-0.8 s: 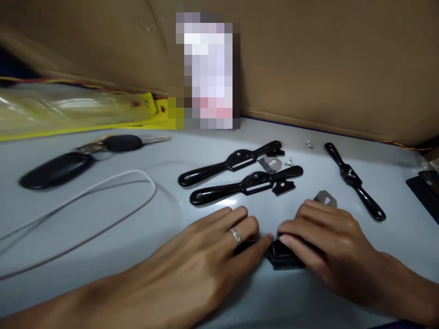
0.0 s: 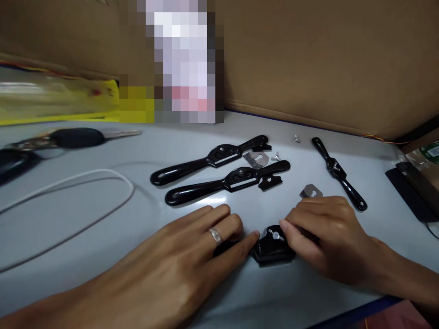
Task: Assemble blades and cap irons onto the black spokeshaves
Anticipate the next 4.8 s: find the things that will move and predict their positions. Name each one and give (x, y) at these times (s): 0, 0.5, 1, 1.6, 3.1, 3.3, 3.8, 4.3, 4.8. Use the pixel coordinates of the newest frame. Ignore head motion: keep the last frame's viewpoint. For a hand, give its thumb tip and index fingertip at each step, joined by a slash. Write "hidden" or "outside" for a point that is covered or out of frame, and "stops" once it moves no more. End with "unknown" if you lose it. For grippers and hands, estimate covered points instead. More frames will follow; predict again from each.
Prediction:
black spokeshave with blade and cap iron: (273, 246) (272, 247) (272, 247) (271, 247) (267, 240) stops
left hand: (233, 280)/(251, 257) (220, 236)/(258, 243) (222, 285)/(238, 260) (216, 244)/(256, 246) (217, 241)/(261, 221) (205, 248)/(261, 222) (217, 241)/(261, 224) (201, 245)/(259, 229) (199, 245)/(258, 231)
right hand: (285, 212)/(291, 245) (273, 231)/(257, 247) (259, 239)/(266, 240) (261, 240)/(280, 263) (274, 204)/(284, 236) (271, 211)/(283, 242) (276, 221)/(289, 251) (271, 234)/(258, 228) (261, 245)/(256, 229)

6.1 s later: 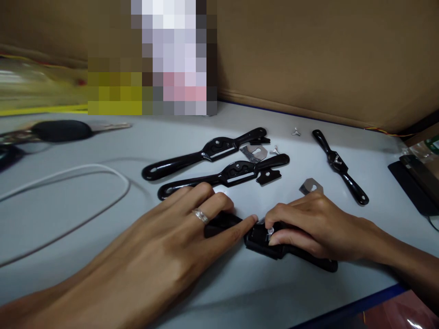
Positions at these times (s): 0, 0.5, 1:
right hand: (259, 238)/(262, 236) (256, 238)/(260, 232) (296, 174)/(301, 189)

